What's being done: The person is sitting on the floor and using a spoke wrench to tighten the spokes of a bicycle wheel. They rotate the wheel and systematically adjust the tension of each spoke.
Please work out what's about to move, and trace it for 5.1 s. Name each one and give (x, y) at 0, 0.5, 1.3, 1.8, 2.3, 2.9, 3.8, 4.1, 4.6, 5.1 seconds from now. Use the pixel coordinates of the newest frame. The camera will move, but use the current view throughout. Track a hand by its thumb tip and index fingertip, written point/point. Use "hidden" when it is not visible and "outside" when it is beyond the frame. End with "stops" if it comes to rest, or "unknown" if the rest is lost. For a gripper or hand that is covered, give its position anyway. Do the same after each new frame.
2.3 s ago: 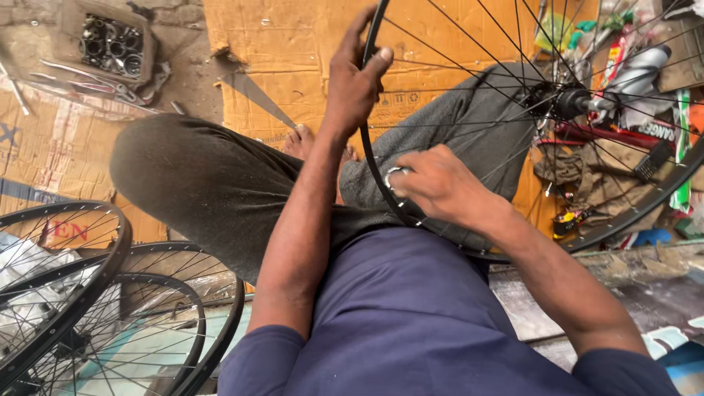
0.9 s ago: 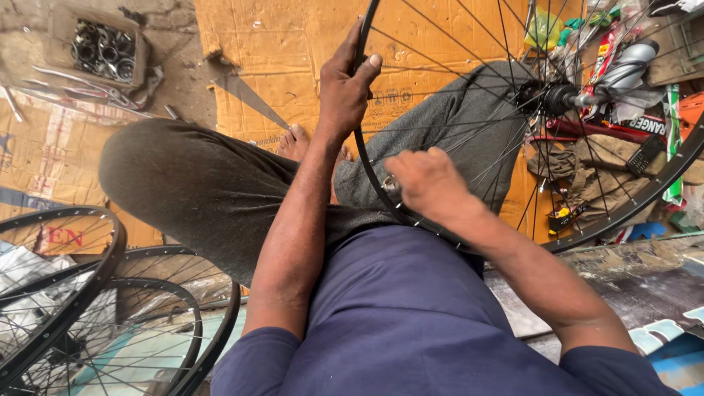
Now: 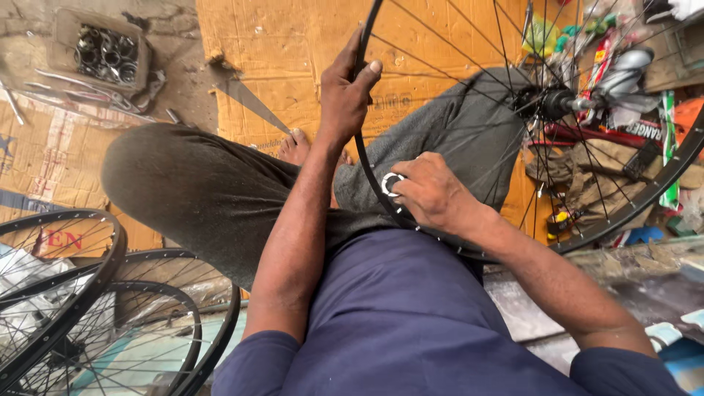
right hand: (400, 198)/(400, 188) (398, 196)/(393, 183) (404, 198)/(398, 175) (403, 190)/(397, 173) (409, 201)/(411, 192) (404, 180)/(403, 170) (399, 182)/(392, 168) (399, 199)/(393, 186) (403, 205)/(399, 192) (391, 182)/(386, 173)

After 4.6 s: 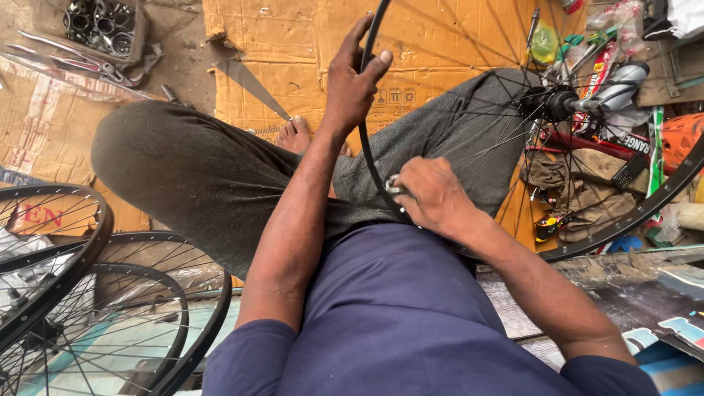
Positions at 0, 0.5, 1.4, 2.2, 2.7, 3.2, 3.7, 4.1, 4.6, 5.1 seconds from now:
round silver spoke wrench: (394, 185) (386, 170) (393, 176) (392, 176) (391, 176) (393, 187) (398, 176) (393, 177) stops
right hand: (402, 198)/(400, 184) (392, 175)/(387, 165) (402, 188)/(398, 171) (393, 184)/(385, 164) (395, 176)/(384, 163) (401, 192)/(394, 181) (407, 181)/(403, 173) (398, 182)/(391, 171) (398, 182)/(392, 169) (409, 197)/(400, 173)

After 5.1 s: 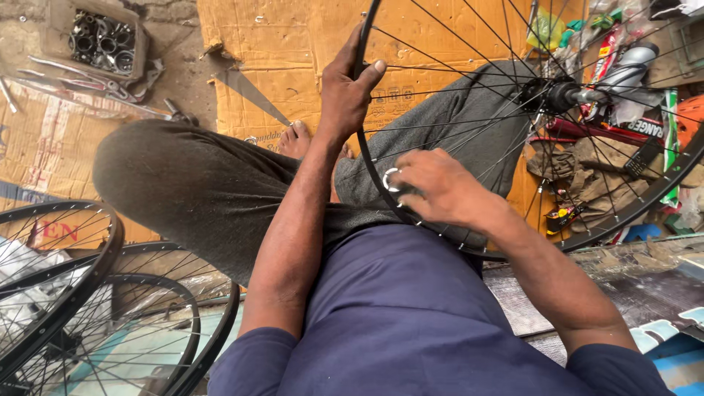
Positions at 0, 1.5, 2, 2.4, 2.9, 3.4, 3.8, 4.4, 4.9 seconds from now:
right hand: (408, 196)/(398, 173) (405, 201)/(399, 189) (394, 180)/(389, 166) (400, 186)/(398, 175) (404, 196)/(396, 174) (403, 201)/(396, 185) (399, 190)/(397, 175) (405, 183)/(399, 176) (400, 183)/(393, 171)

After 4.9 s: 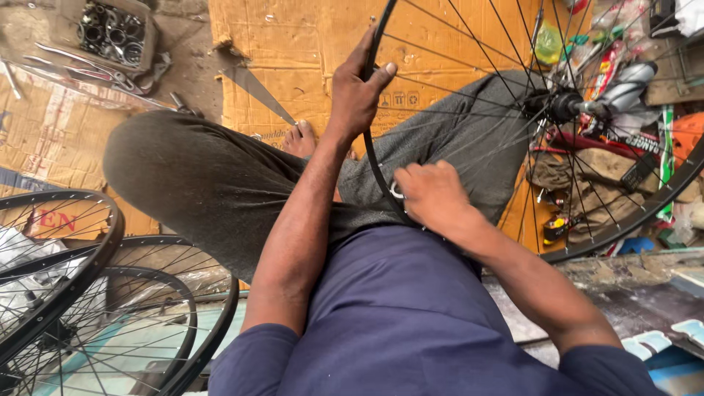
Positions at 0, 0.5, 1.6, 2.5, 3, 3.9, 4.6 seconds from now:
right hand: (405, 188)/(398, 177) (410, 207)/(402, 186) (408, 196)/(402, 183) (410, 199)/(395, 176) (411, 193)/(402, 175) (409, 194)/(401, 173) (409, 205)/(406, 198)

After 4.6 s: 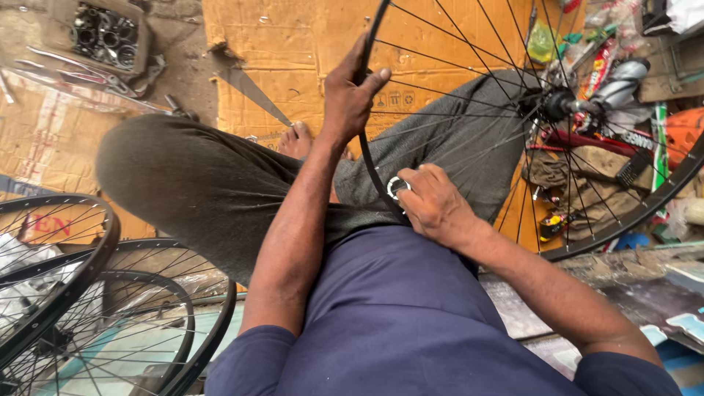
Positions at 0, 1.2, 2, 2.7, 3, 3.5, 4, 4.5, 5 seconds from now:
right hand: (406, 201)/(402, 194) (397, 175)/(389, 165) (397, 185)/(392, 172) (396, 190)/(392, 176) (395, 187)/(386, 171) (393, 188)/(386, 173) (401, 196)/(398, 184) (403, 203)/(398, 186) (396, 184)/(388, 171)

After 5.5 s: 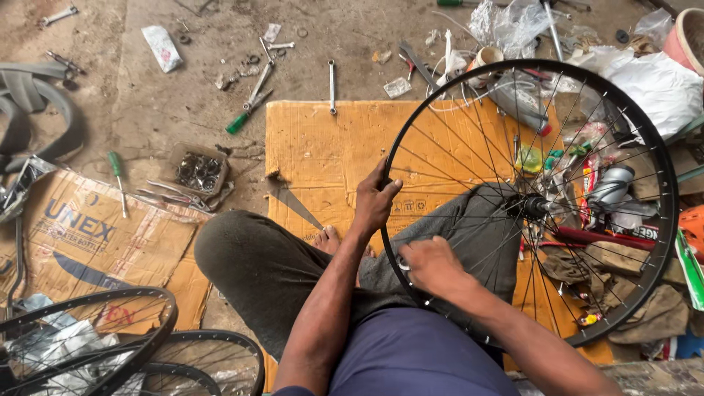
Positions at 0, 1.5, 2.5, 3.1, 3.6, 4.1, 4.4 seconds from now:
black spoked bicycle wheel: (528, 206) (526, 211) (523, 212) (515, 187) (523, 178) (508, 201) (512, 204)
left hand: (400, 183)/(388, 155) (394, 189)/(382, 162) (394, 191)/(381, 164) (381, 181)/(365, 155) (381, 184)/(365, 156) (392, 184)/(380, 154) (395, 186)/(383, 155)
right hand: (407, 268)/(404, 254) (408, 269)/(404, 261) (400, 273)/(398, 258) (415, 275)/(410, 266) (421, 277)/(420, 270) (409, 275)/(404, 251) (406, 267)/(408, 257)

